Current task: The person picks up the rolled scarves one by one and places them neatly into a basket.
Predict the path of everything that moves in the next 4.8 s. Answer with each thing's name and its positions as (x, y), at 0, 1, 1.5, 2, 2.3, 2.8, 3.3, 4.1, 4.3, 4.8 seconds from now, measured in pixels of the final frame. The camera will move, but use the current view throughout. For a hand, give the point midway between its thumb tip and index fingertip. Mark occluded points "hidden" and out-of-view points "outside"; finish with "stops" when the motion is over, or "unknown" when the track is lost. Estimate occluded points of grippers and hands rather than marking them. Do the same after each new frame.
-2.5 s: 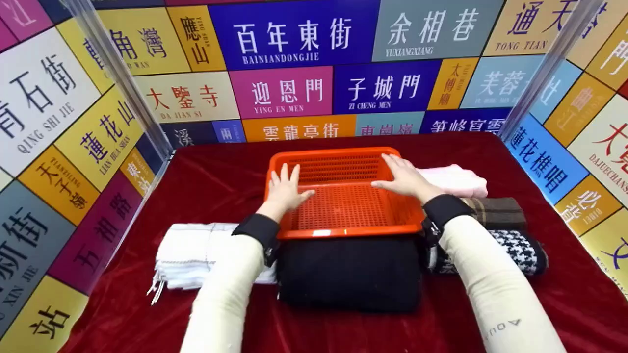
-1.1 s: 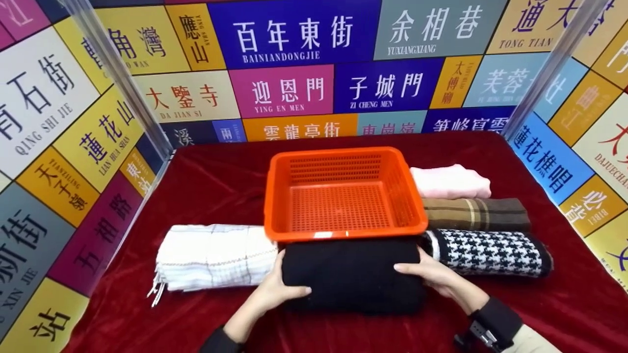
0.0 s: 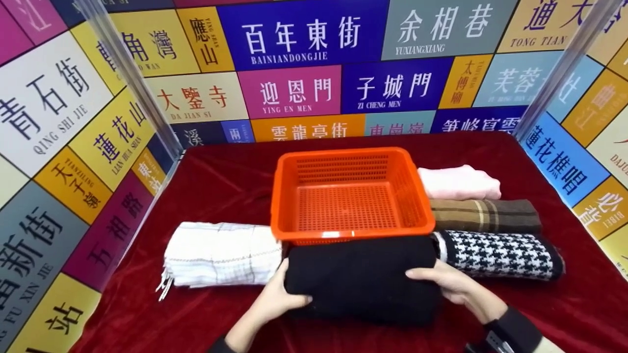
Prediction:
black rolled scarf: (361, 281) (356, 192) (350, 174) (345, 184) (349, 187) stops
left hand: (310, 271) (294, 179) (303, 158) (303, 168) (308, 169) (306, 170) (263, 181) (197, 225) (194, 230) (195, 240)
right hand: (411, 263) (415, 172) (396, 152) (394, 167) (385, 170) (393, 152) (405, 156) (387, 248) stops

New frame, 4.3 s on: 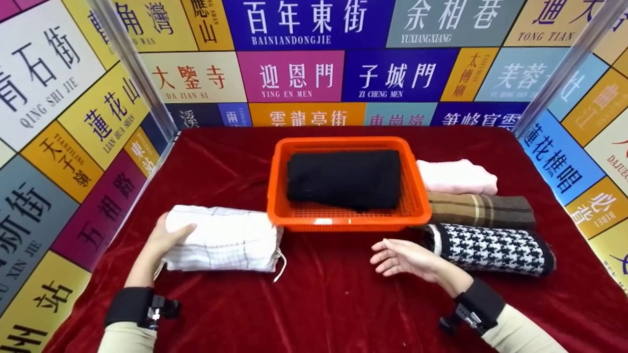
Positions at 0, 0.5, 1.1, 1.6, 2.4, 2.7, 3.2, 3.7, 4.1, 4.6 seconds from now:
white checked rolled scarf: (222, 239) (221, 240) (222, 239) (223, 236) (333, 276) (346, 267) (352, 264) stops
left hand: (188, 213) (188, 223) (190, 225) (186, 225) (282, 250) (298, 252) (301, 249) (295, 241) (307, 243) (308, 256)
right hand: (383, 240) (382, 241) (385, 242) (387, 240) (395, 237) (403, 230) (407, 230) (414, 230) (409, 241) (402, 246)

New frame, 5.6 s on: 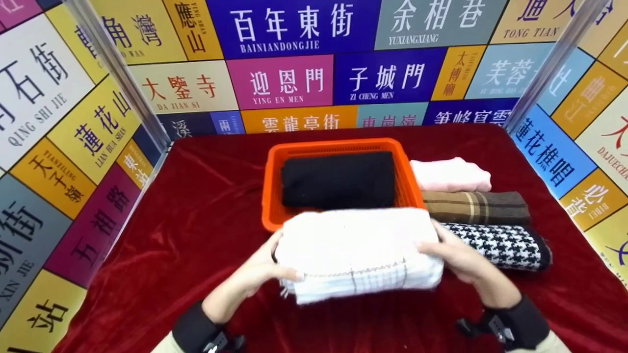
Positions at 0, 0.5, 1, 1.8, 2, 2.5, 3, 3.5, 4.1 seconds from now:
white checked rolled scarf: (358, 253) (353, 197) (345, 193) (339, 199) stops
left hand: (304, 242) (311, 185) (309, 178) (307, 201) (307, 200) (301, 185) (314, 251) (316, 261) (315, 264)
right hand: (418, 228) (408, 176) (393, 170) (385, 198) (386, 198) (440, 183) (480, 236) (484, 242) (477, 238)

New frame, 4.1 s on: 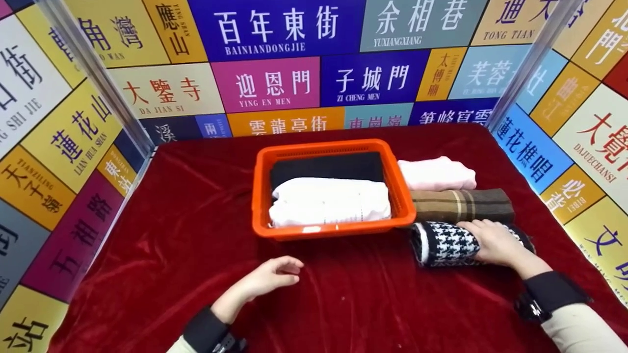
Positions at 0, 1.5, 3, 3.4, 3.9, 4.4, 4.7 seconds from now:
houndstooth rolled scarf: (472, 243) (368, 276) (347, 267) stops
left hand: (308, 267) (302, 253) (308, 252) (317, 262) (318, 256) stops
right hand: (464, 234) (368, 263) (386, 247) stops

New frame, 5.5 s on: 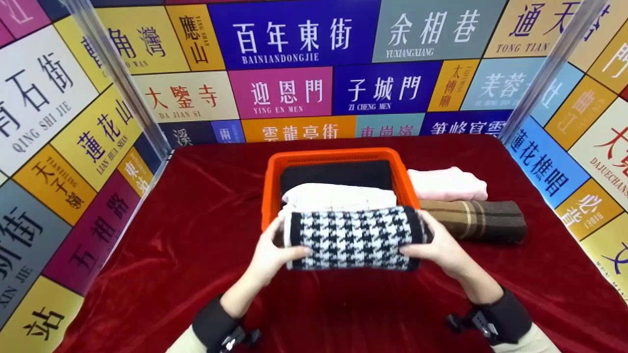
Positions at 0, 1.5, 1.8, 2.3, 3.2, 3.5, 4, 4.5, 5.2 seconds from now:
houndstooth rolled scarf: (353, 238) (339, 167) (338, 171) stops
left hand: (309, 226) (314, 148) (316, 158) (315, 160) (309, 160) (313, 192) (319, 262) (311, 262) (310, 259)
right hand: (406, 226) (378, 150) (374, 156) (371, 164) (396, 165) (441, 196) (453, 213) (446, 213) (452, 208)

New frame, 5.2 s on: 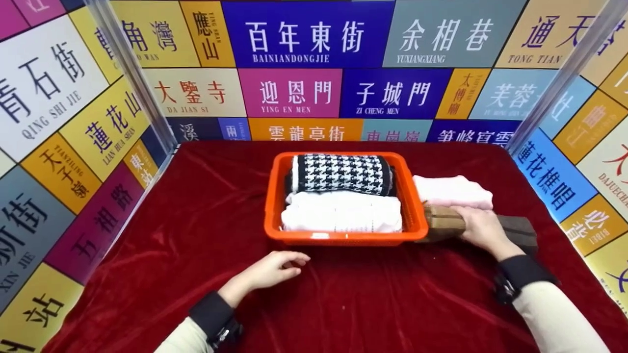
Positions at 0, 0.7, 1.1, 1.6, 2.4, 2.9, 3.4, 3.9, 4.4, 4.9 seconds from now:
brown plaid rolled scarf: (478, 228) (486, 203) (400, 251) (352, 273) (341, 273) (345, 272) (345, 272) (347, 271) (362, 244) (354, 193)
left hand: (311, 260) (311, 262) (310, 255) (312, 245) (322, 264) (313, 266) (306, 268) (303, 268) (307, 237) (308, 185)
right hand: (456, 216) (482, 194) (401, 239) (349, 262) (353, 269) (392, 268) (393, 268) (398, 270) (417, 238) (405, 189)

